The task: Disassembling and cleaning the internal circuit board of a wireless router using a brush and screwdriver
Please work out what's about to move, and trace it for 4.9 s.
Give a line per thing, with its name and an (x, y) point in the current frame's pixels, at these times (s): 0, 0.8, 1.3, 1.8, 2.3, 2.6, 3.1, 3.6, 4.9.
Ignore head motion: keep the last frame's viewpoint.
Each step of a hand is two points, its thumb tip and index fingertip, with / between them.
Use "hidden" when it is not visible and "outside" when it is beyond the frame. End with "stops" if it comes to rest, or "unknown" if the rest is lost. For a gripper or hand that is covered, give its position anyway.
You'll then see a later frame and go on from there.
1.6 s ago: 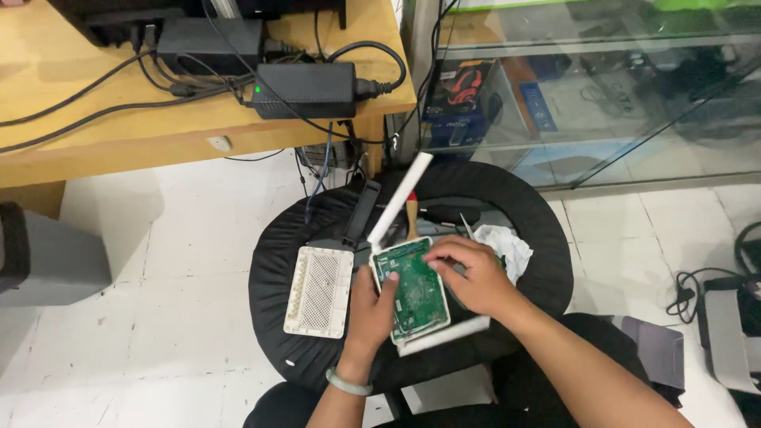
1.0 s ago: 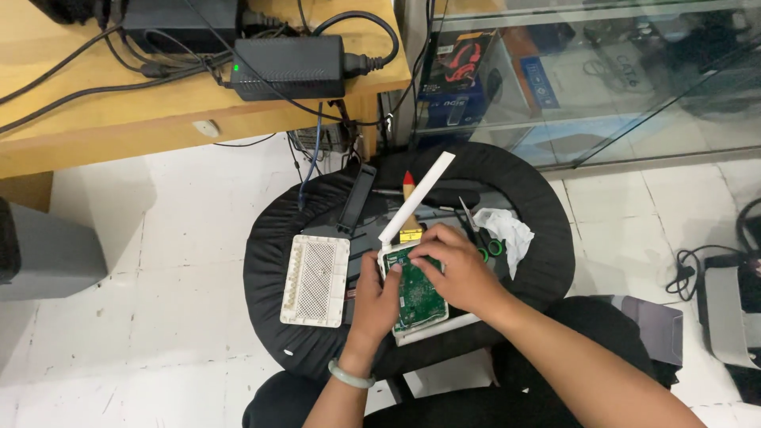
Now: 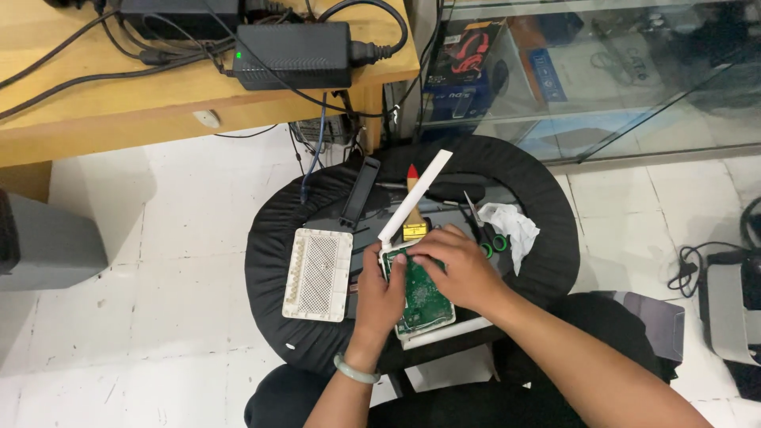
open white router with green circuit board and two antennas: (420, 290) (424, 294) (426, 294) (426, 298) (426, 302) (428, 303) (423, 300) stops
left hand: (398, 256)/(388, 247) (409, 261)/(398, 248) (418, 267)/(405, 248) (418, 269)/(406, 251) (419, 272)/(409, 253) (421, 270)/(408, 251) (416, 268)/(406, 250) (421, 271)/(410, 256) (412, 267)/(405, 250)
right hand: (415, 256)/(409, 255) (420, 259)/(410, 249) (423, 255)/(417, 247) (421, 259)/(423, 257) (420, 260)/(421, 240) (429, 252)/(421, 238) (421, 264)/(408, 248) (420, 265)/(410, 249) (415, 267)/(404, 250)

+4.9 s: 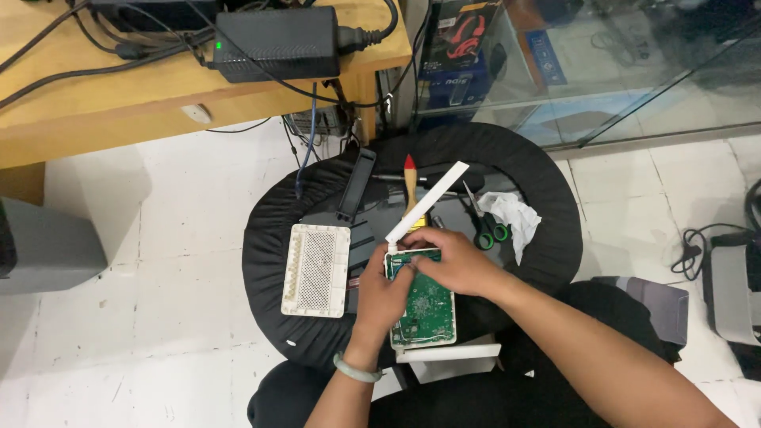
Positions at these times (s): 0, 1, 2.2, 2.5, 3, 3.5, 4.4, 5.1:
open white router with green circuit board and two antennas: (422, 297) (423, 294) (425, 295) (422, 296) (420, 291) (425, 283) stops
left hand: (412, 261)/(404, 243) (416, 264)/(405, 246) (404, 267)/(402, 245) (405, 266)/(401, 243) (393, 262)/(390, 240) (395, 255)/(392, 242) (403, 259)/(396, 253) (400, 258)/(397, 251)
right hand: (415, 261)/(403, 244) (420, 252)/(413, 237) (426, 258)/(420, 256) (421, 259)/(417, 257) (413, 252)/(409, 251) (410, 263)/(417, 212) (405, 270)/(411, 214) (404, 270)/(412, 216)

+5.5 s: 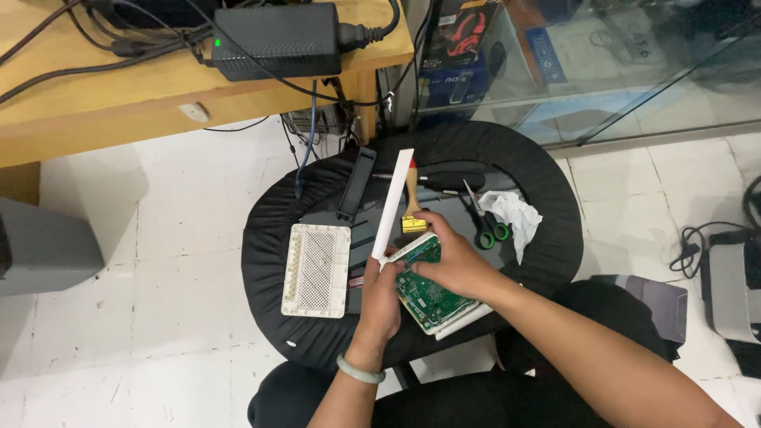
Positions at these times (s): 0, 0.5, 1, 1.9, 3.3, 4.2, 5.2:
open white router with green circuit board and two antennas: (430, 282) (431, 284) (428, 284) (427, 288) (396, 265) (372, 251) (375, 244)
clear-handled screwdriver: hidden hidden hidden hidden hidden (455, 262) (443, 225)
left hand: (400, 261)/(397, 250) (400, 264)/(396, 252) (395, 262)/(391, 252) (398, 261)/(394, 250) (335, 248)/(358, 234) (300, 260)/(329, 234) (307, 256)/(335, 227)
right hand: (412, 267)/(415, 214) (408, 268)/(414, 215) (405, 268)/(410, 216) (407, 267)/(411, 220) (449, 219)/(442, 208) (441, 238)/(449, 236) (446, 225)/(439, 220)

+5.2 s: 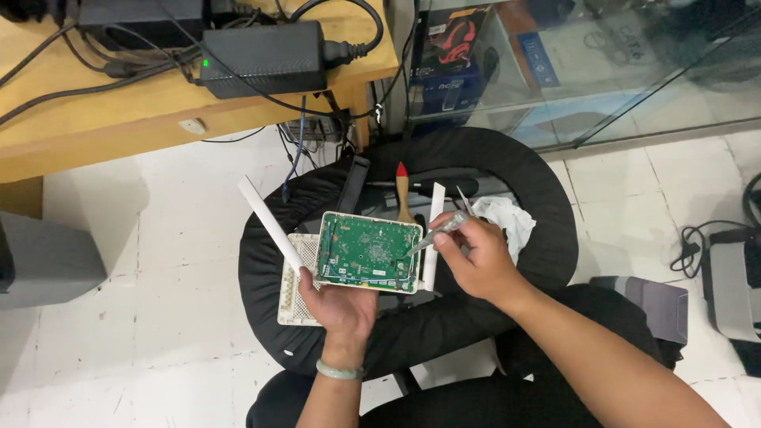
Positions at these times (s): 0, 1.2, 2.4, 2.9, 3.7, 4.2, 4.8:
right hand: (439, 233)/(432, 228) (431, 236)/(427, 227) (435, 226)/(432, 223) (441, 218)/(434, 219) stops

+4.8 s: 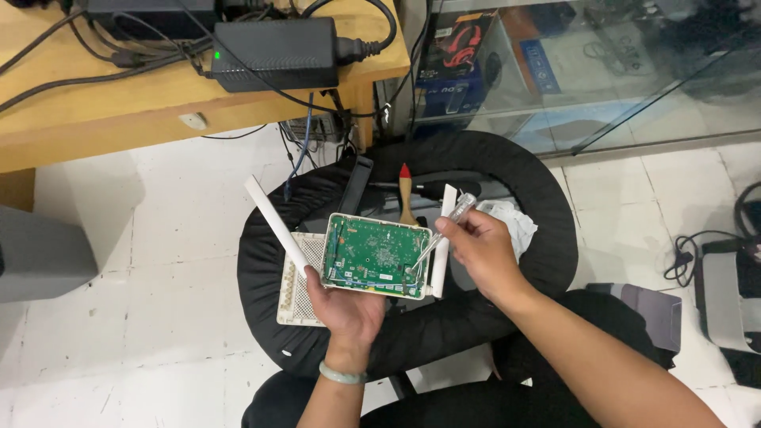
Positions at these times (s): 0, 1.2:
open white router with green circuit board and two antennas: (378, 256) (414, 251)
clear-handled screwdriver: (442, 233) (491, 192)
left hand: (304, 264)/(340, 235) (359, 272)/(394, 243)
right hand: (441, 222)/(444, 230) (507, 178)/(493, 186)

